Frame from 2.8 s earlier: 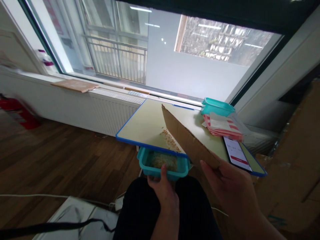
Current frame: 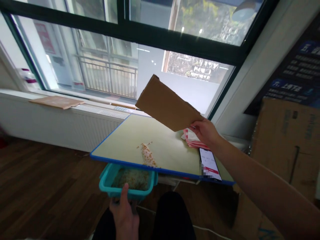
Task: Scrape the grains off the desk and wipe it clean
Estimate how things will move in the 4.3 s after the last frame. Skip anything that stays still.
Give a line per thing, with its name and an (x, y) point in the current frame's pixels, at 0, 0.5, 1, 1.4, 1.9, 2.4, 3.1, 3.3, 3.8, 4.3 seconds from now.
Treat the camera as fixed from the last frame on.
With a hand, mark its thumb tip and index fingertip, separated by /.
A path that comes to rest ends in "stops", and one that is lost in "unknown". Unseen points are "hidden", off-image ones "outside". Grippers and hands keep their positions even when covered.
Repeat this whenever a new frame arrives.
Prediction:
brown cardboard sheet: (167, 107) (158, 128) (146, 136) (147, 144) (146, 157) (147, 165) (178, 150) (168, 153) (159, 165) (151, 149)
teal plastic container: (128, 181) (138, 182) (137, 181) (136, 180) (137, 181) (138, 183) (144, 182) (144, 182) (141, 181) (141, 183)
pile of grains: (147, 155) (147, 155) (147, 155) (147, 155) (149, 163) (153, 167) (154, 164) (154, 164) (149, 164) (129, 183)
left hand: (128, 182)/(121, 181) (134, 186)/(125, 187) (133, 183)/(126, 184) (133, 183)/(125, 184) (134, 185)/(126, 187) (135, 186)/(127, 185) (142, 186)/(132, 187) (141, 186)/(131, 188) (138, 187)/(128, 188) (136, 187)/(126, 190)
right hand: (192, 125)/(192, 119) (176, 136)/(170, 132) (168, 143)/(162, 139) (172, 149)/(165, 144) (174, 155)/(166, 153) (176, 156)/(169, 154) (190, 162)/(188, 161) (180, 170)/(177, 163) (170, 189)/(165, 176) (168, 172)/(164, 162)

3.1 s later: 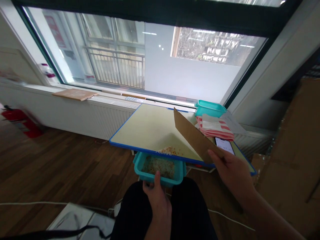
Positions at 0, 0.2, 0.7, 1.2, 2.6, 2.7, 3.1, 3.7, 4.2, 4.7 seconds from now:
brown cardboard sheet: (195, 138) (184, 141) (177, 152) (168, 136) (159, 149) (159, 152) (164, 147) (161, 152) (159, 155) (160, 155)
teal plastic container: (159, 167) (159, 167) (157, 167) (157, 168) (152, 168) (151, 168) (151, 167) (155, 168) stops
pile of grains: (169, 151) (169, 151) (165, 151) (145, 167) stops
left hand: (158, 171)/(148, 171) (157, 171)/(148, 171) (154, 171)/(145, 172) (153, 171)/(143, 173) (147, 172)/(140, 173) (147, 172)/(139, 173) (147, 172)/(138, 174) (151, 173)/(142, 173) stops
right hand: (210, 150)/(206, 150) (199, 157)/(194, 150) (191, 175)/(184, 162) (187, 158)/(182, 149) (189, 160)/(182, 155) (192, 163)/(185, 158) (194, 159)/(187, 154) (196, 163)/(188, 159) (194, 164)/(186, 160) (193, 160)/(185, 157)

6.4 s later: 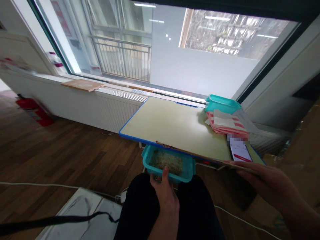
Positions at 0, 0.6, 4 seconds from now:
brown cardboard sheet: (198, 155) (209, 142) (185, 136)
teal plastic container: (169, 163) (167, 163) (240, 133)
pile of grains: (167, 161) (167, 161) (242, 136)
left hand: (165, 167)/(155, 167) (163, 167)/(153, 167) (204, 116)/(184, 114)
right hand: (238, 171)/(228, 164) (238, 159)/(229, 151) (276, 124)/(254, 121)

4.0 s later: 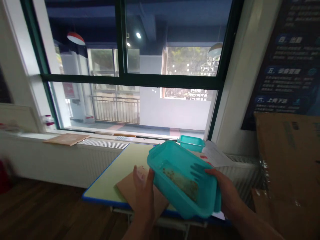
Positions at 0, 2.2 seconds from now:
brown cardboard sheet: (138, 192) (183, 140)
left hand: (150, 169)/(143, 165) (173, 125)/(170, 129)
right hand: (202, 168)/(195, 165) (200, 140)/(199, 138)

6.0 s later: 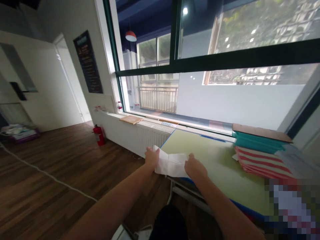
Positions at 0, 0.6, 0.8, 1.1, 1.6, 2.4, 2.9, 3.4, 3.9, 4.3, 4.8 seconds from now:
white wipe: (171, 163) (175, 156) (176, 149) (179, 140) (183, 134) (186, 163) (199, 178) (199, 152) (204, 141) (203, 144) (209, 167)
left hand: (160, 150)/(156, 147) (175, 153)/(168, 148) (177, 145)/(171, 141) (180, 136)/(175, 133) (183, 130)/(179, 127) (188, 160)/(184, 153) (200, 174)/(194, 162) (202, 148)/(196, 142) (205, 137)/(200, 133) (205, 141)/(201, 136) (211, 166)/(205, 158)
right hand: (187, 159)/(188, 156) (176, 157)/(176, 152) (177, 148)/(178, 145) (180, 138)/(181, 135) (183, 132)/(184, 130) (188, 164)/(191, 159) (201, 179)/(205, 172) (201, 150)/(204, 147) (204, 138)/(206, 136) (206, 142)/(208, 140) (212, 170)/(214, 164)

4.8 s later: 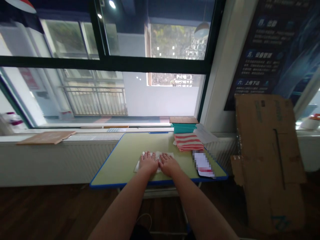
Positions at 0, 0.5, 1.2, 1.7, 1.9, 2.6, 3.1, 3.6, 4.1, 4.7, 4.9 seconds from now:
white wipe: (157, 161) (161, 158) (160, 138) (160, 141) (160, 148) (162, 165) (156, 147) (153, 139) (153, 145) (143, 174) (132, 171)
left hand: (158, 160)/(153, 154) (163, 154)/(156, 149) (162, 135)/(157, 132) (162, 139)/(157, 136) (162, 146)/(157, 142) (163, 161)/(157, 155) (158, 143)/(152, 140) (154, 134)/(150, 132) (151, 142)/(148, 139) (140, 173)/(135, 165) (132, 167)/(127, 161)
right hand: (159, 162)/(160, 156) (165, 157)/(164, 152) (162, 135)/(163, 133) (162, 140)/(164, 137) (163, 147)/(165, 144) (164, 163)/(165, 157) (158, 145)/(160, 142) (154, 135)/(156, 133) (153, 144)/(155, 140) (142, 175)/(147, 166) (134, 170)/(138, 161)

